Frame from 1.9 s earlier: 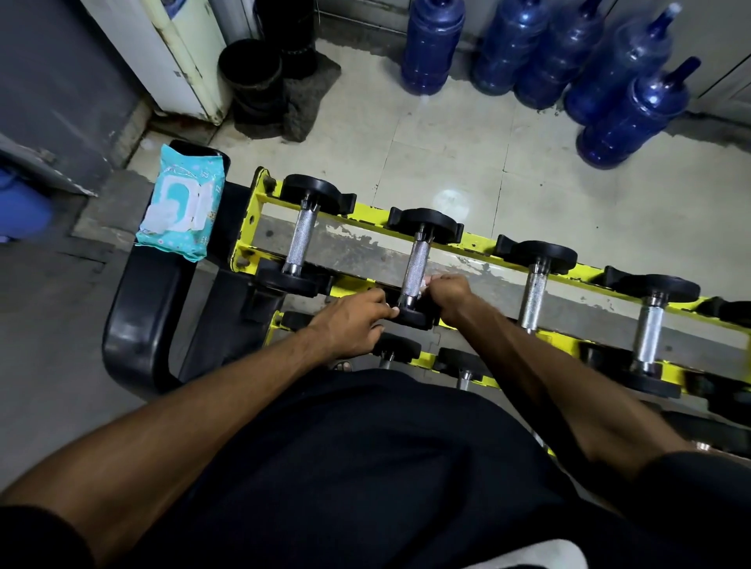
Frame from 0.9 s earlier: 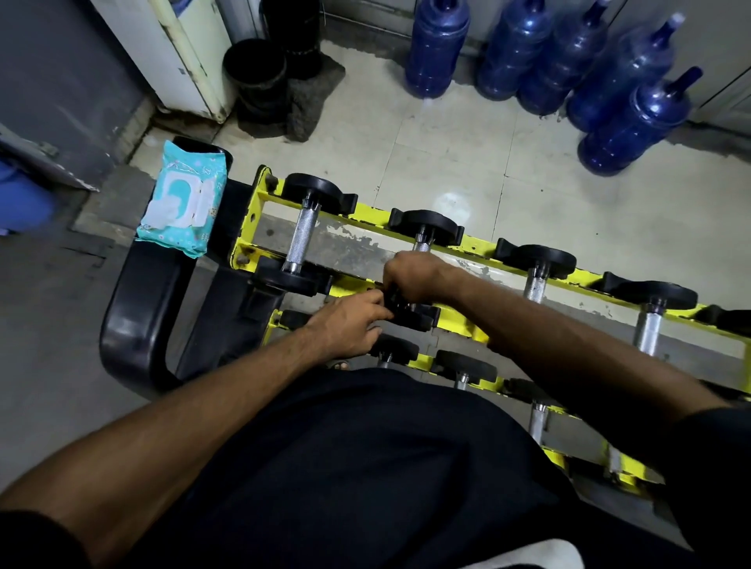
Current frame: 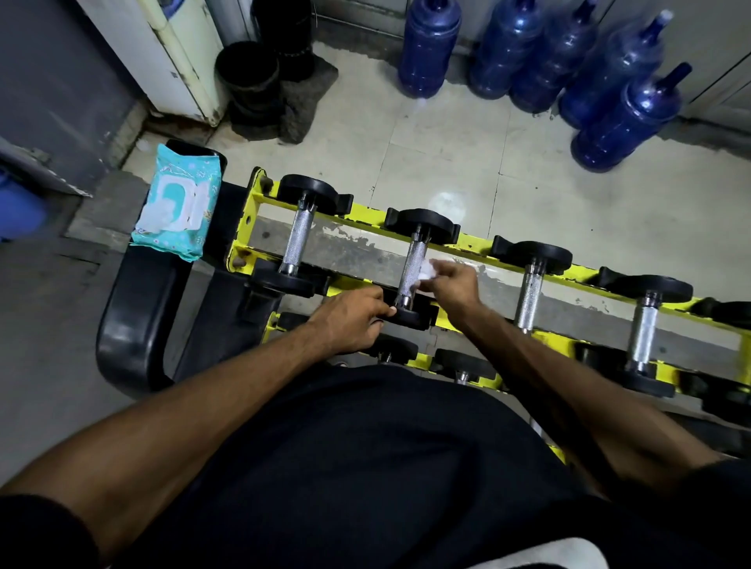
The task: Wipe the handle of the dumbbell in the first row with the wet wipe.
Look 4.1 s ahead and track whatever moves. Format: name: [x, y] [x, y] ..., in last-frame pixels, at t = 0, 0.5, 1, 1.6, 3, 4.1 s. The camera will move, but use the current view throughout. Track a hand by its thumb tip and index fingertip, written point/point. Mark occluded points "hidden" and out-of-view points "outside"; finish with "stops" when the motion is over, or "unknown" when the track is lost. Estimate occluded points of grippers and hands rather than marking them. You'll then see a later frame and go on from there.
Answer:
white wet wipe: [426, 271] [432, 249] [427, 260] [427, 261] [406, 263] [412, 235]
right hand: [416, 288]/[429, 268] [430, 255]/[438, 249] [422, 268]/[421, 264] [427, 266]/[431, 255] [412, 274]/[408, 274] [422, 257]/[414, 244]

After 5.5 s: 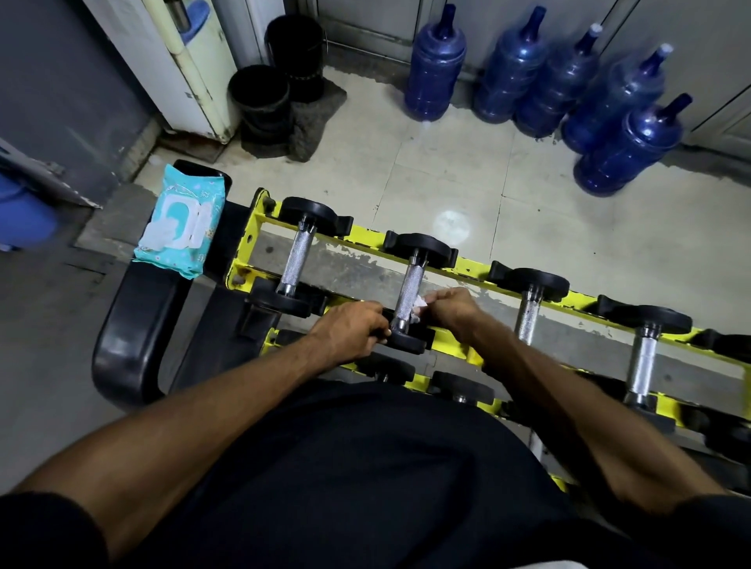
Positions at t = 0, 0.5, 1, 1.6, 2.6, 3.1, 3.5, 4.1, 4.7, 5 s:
white wet wipe: [419, 306] [406, 268] [400, 300] [422, 301] [422, 292] [406, 300] [393, 306] [402, 289] [411, 271] [415, 263]
right hand: [421, 310]/[423, 308] [416, 285]/[407, 277] [402, 299]/[396, 296] [416, 308]/[424, 299] [419, 299]/[421, 289] [409, 286]/[398, 278] [397, 306]/[389, 300] [430, 272]/[431, 266] [408, 278]/[406, 271] [423, 273]/[417, 259]

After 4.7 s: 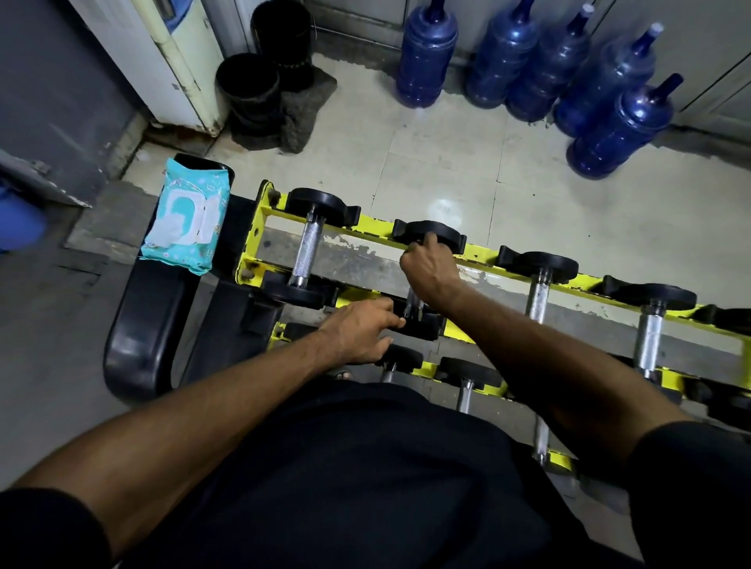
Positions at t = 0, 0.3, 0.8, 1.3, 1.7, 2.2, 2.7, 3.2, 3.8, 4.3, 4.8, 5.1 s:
white wet wipe: [423, 259] [427, 250] [427, 250] [427, 250] [431, 260] [436, 271] [421, 311] [402, 309] [485, 327] [576, 346] [584, 345] [568, 328]
left hand: [398, 335]/[408, 314] [400, 337]/[410, 315] [393, 353]/[408, 312] [390, 353]/[407, 314] [388, 359]/[407, 325] [388, 358]/[409, 311] [385, 360]/[407, 314] [380, 372]/[401, 326] [469, 348]/[470, 309] [572, 354]/[572, 346] [575, 346]/[574, 344] [551, 347]/[547, 332]
right hand: [420, 265]/[417, 259] [435, 260]/[428, 246] [435, 264]/[429, 258] [435, 262]/[428, 254] [409, 279]/[406, 279] [430, 275]/[437, 269] [424, 311]/[425, 315] [412, 306]/[394, 306] [486, 337]/[487, 328] [576, 351]/[577, 339] [588, 360]/[578, 333] [564, 335]/[564, 326]

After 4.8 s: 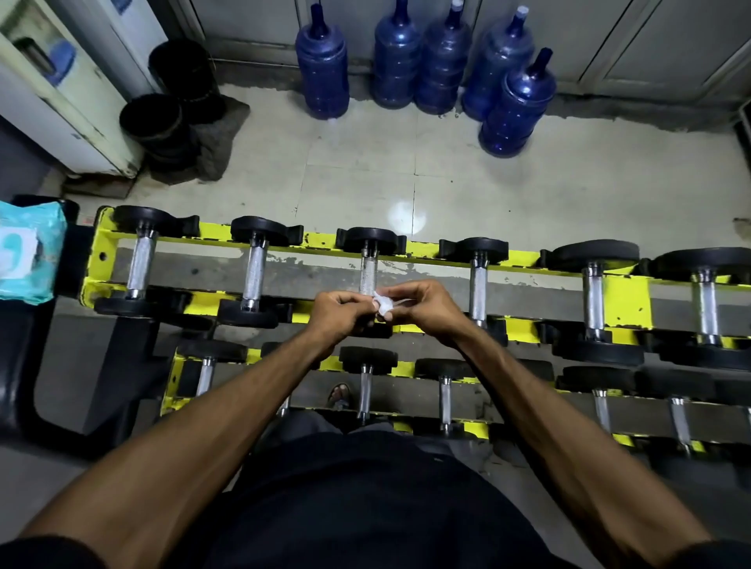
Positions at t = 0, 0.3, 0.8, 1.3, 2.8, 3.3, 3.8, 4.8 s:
white wet wipe: [384, 305] [384, 293] [371, 300] [358, 307] [373, 282] [368, 300] [374, 277] [371, 299]
left hand: [376, 308]/[374, 306] [362, 313]/[362, 300] [352, 324]/[342, 318] [351, 321]/[337, 320] [344, 342]/[352, 320] [345, 339]/[353, 318] [347, 346]/[360, 315] [342, 344]/[359, 316]
right hand: [387, 319]/[379, 295] [381, 301]/[382, 293] [383, 318]/[375, 313] [370, 317]/[360, 310] [378, 287]/[381, 275] [367, 305]/[365, 298] [371, 286]/[370, 278] [370, 306]/[375, 300]

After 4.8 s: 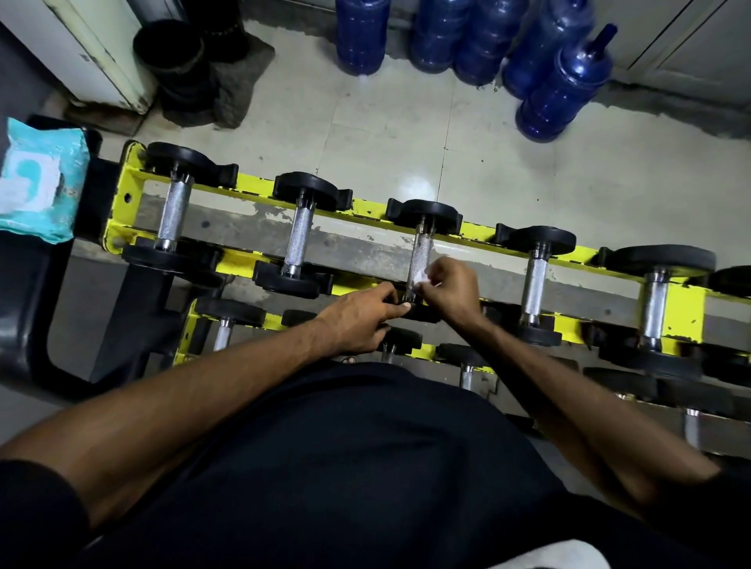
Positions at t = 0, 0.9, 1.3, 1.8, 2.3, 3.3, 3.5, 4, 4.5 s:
white wet wipe: [422, 279] [431, 253] [413, 257] [418, 253] [423, 250] [436, 238] [428, 234] hidden hidden
right hand: [421, 287]/[427, 282] [427, 260]/[432, 257] [413, 258]/[411, 254] [412, 244]/[408, 243] [426, 254]/[424, 246] [431, 242]/[435, 235] [428, 239]/[429, 233] [409, 268]/[403, 268] [421, 251]/[416, 248]

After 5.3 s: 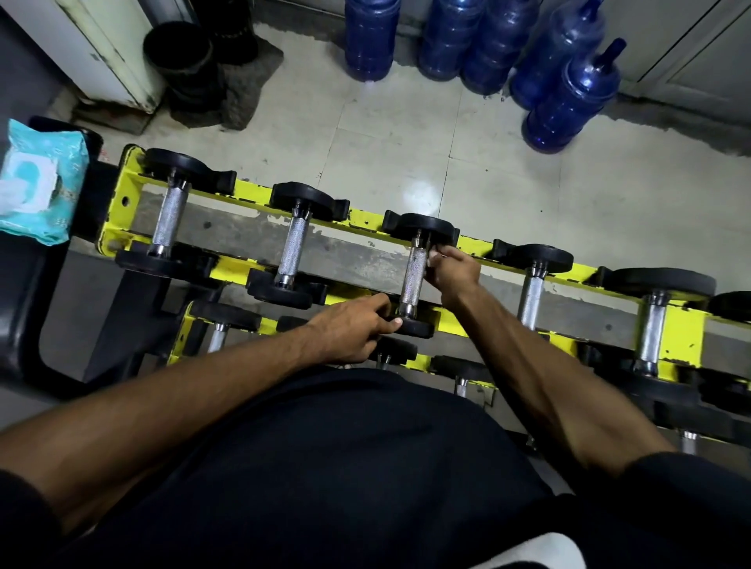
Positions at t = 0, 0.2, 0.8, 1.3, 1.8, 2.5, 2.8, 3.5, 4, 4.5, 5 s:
white wet wipe: [432, 255] [427, 280] [417, 279] hidden hidden [410, 293] [431, 257] [423, 298] [421, 302] [419, 306] [413, 308]
right hand: [427, 258]/[432, 248] [425, 286]/[421, 281] [418, 285]/[416, 283] [396, 291]/[397, 291] [413, 272]/[407, 266] [411, 295]/[410, 293] [426, 263]/[430, 253] [422, 297]/[421, 296] [407, 267]/[403, 268] [423, 312]/[421, 312] [417, 314]/[417, 309]

